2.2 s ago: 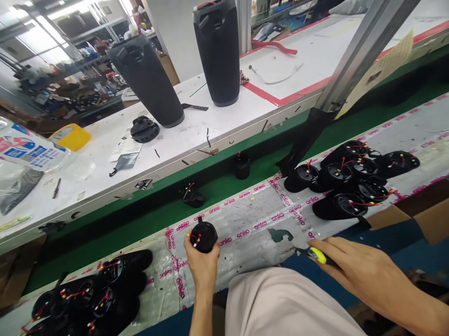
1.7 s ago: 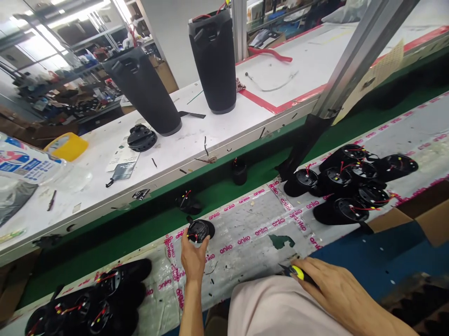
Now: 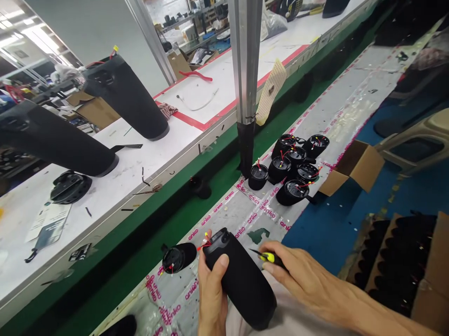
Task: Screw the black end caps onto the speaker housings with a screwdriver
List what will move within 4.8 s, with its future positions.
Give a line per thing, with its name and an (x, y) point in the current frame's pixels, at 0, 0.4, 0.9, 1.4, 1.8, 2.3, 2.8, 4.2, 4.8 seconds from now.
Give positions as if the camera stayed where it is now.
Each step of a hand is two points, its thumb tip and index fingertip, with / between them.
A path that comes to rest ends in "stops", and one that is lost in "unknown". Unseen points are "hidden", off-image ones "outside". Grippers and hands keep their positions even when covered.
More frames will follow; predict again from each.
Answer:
yellow and black utility knife: (272, 259) (253, 267) (254, 271) (254, 275) (277, 277) (249, 275) (244, 269) (246, 256) (245, 264)
black cylindrical speaker housing: (240, 278) (244, 291) (236, 287) (235, 288) (217, 302) (237, 322) (233, 323) (240, 303) (238, 310)
left hand: (224, 252)/(207, 233) (233, 265)/(209, 242) (233, 268)/(205, 248) (233, 268)/(204, 250) (205, 267)/(187, 254) (220, 287)/(215, 254) (225, 287)/(216, 254) (219, 270)/(218, 253) (233, 273)/(229, 254)
right hand: (268, 269)/(257, 255) (264, 267)/(253, 267) (275, 277)/(262, 280) (266, 280)/(258, 283) (279, 291)/(271, 283) (252, 269)/(249, 272) (257, 259)/(253, 267) (237, 274)/(236, 248) (249, 263)/(252, 260)

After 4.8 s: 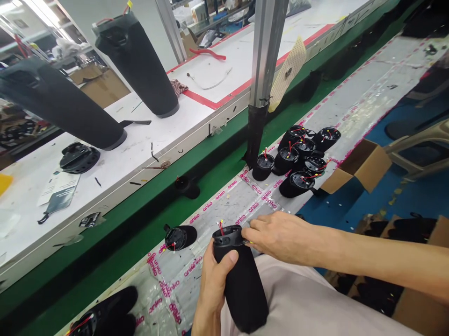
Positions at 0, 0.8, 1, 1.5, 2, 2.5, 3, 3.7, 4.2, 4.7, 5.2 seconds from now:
yellow and black utility knife: (247, 243) (249, 247) (247, 246) (262, 241) (266, 234) (278, 249) (280, 214) (289, 220) (270, 239) stops
black cylindrical speaker housing: (240, 278) (239, 278) (236, 277) (183, 281) (181, 273) (180, 264) stops
black cylindrical speaker housing: (187, 187) (187, 187) (187, 187) (187, 187) (187, 187) (169, 189) (244, 222) (257, 271) (265, 282) (263, 284) (263, 284)
left hand: (236, 248)/(231, 233) (242, 252)/(225, 234) (237, 251)/(222, 236) (191, 277)/(164, 280) unknown
right hand: (250, 241)/(254, 240) (270, 245)/(263, 247) (260, 244)/(257, 247) (254, 245)/(251, 244) (256, 237)/(254, 234) (265, 238)/(265, 247) (268, 214)/(262, 214) (283, 222)/(273, 226) (267, 237)/(271, 236) (270, 235)/(275, 236) (277, 235)/(278, 239)

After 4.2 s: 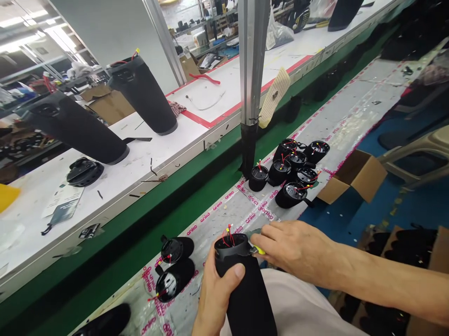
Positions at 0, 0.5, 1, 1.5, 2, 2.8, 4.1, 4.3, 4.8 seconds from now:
yellow and black utility knife: (260, 250) (262, 249) (261, 251) (260, 245) (258, 251) (258, 252) (255, 250) (253, 248) (257, 242)
left hand: (241, 261)/(231, 235) (246, 261)/(235, 234) (249, 261)/(231, 236) (243, 259)/(227, 234) (248, 259)/(230, 234) (250, 260)/(229, 237) (248, 257)/(228, 234) (239, 250)/(226, 233) (233, 249)/(223, 233)
right hand: (258, 248)/(262, 247) (261, 246)/(266, 247) (269, 246)/(269, 250) (255, 246)/(263, 245) (255, 251)/(262, 250) (255, 254)/(264, 249) (252, 257)/(260, 248) (250, 254)/(258, 247) (253, 245)/(265, 246)

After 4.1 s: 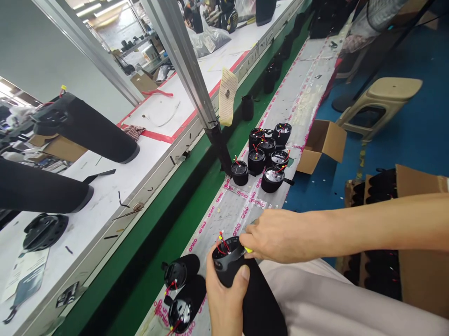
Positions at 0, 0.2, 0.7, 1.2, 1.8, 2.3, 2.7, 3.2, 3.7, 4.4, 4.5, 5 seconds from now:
yellow and black utility knife: (249, 250) (247, 248) (248, 241) (250, 243) (255, 252) (256, 253) (254, 255) (252, 239) (252, 254) (255, 255) (255, 254) (251, 251)
left hand: (241, 261)/(221, 243) (232, 257)/(220, 242) (227, 258)/(218, 242) (238, 262)/(233, 239) (241, 261)/(227, 246) (240, 262)/(221, 245) (243, 262)/(223, 248) (237, 260)/(222, 247) (239, 262)/(221, 247) (244, 259)/(223, 247) (244, 260)/(222, 247) (240, 262)/(221, 246)
right hand: (247, 258)/(253, 246) (245, 256)/(251, 245) (245, 246)/(257, 242) (247, 248)/(255, 242) (256, 247)/(258, 246) (260, 244)/(261, 247) (272, 243)/(262, 251) (250, 245)/(256, 245) (250, 252)/(254, 251) (269, 246)/(264, 252) (272, 245)/(265, 252) (249, 257)/(256, 250)

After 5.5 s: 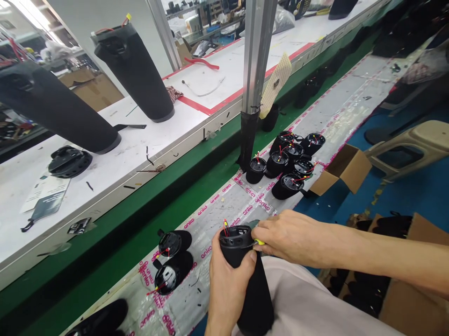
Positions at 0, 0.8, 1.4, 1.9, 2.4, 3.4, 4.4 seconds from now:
yellow and black utility knife: (260, 243) (259, 244) (265, 224) (252, 229) (267, 216) (252, 239) (257, 242)
black cylindrical speaker housing: (248, 279) (249, 279) (243, 275) (243, 275) (238, 267) (243, 273) (246, 270)
left hand: (248, 249)/(229, 229) (248, 249)/(227, 229) (243, 245)/(222, 229) (221, 248)/(226, 229) (235, 248)/(227, 226) (241, 246)/(230, 229) (245, 248)/(228, 227)
right hand: (257, 246)/(265, 242) (259, 246)/(264, 243) (255, 231)/(256, 233) (238, 246)/(246, 240) (253, 223)/(251, 218) (264, 236)/(262, 240) (255, 238)/(258, 239)

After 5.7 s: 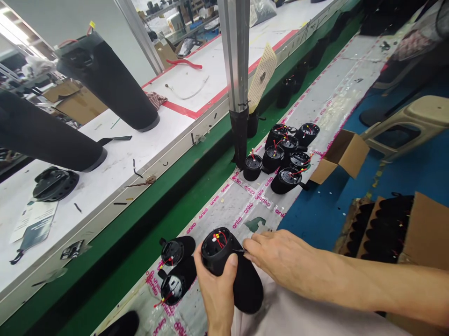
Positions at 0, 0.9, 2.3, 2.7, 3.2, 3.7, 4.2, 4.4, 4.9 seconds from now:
yellow and black utility knife: (243, 252) (247, 227) (262, 186) (277, 222) (269, 218) (274, 234) (267, 224) (268, 240) (251, 248)
black cylindrical speaker housing: (234, 270) (222, 270) (200, 246) stops
black cylindrical speaker housing: (253, 167) (253, 167) (244, 207) (253, 265) (250, 275) (252, 281) (249, 284) (244, 283) (242, 282)
left hand: (229, 250)/(209, 242) (227, 258)/(203, 252) (227, 225)/(217, 212) (234, 247)/(240, 219) (242, 254)/(227, 227) (231, 257)/(236, 228) (238, 260)/(237, 233) (239, 259)/(226, 235) (243, 260)/(219, 239)
right hand: (256, 253)/(258, 261) (247, 223)/(240, 220) (251, 196)/(255, 195) (258, 229)/(256, 222) (254, 230)/(248, 217) (263, 243)/(262, 237) (256, 236)/(251, 230) (262, 246)/(255, 242) (257, 250)/(258, 252)

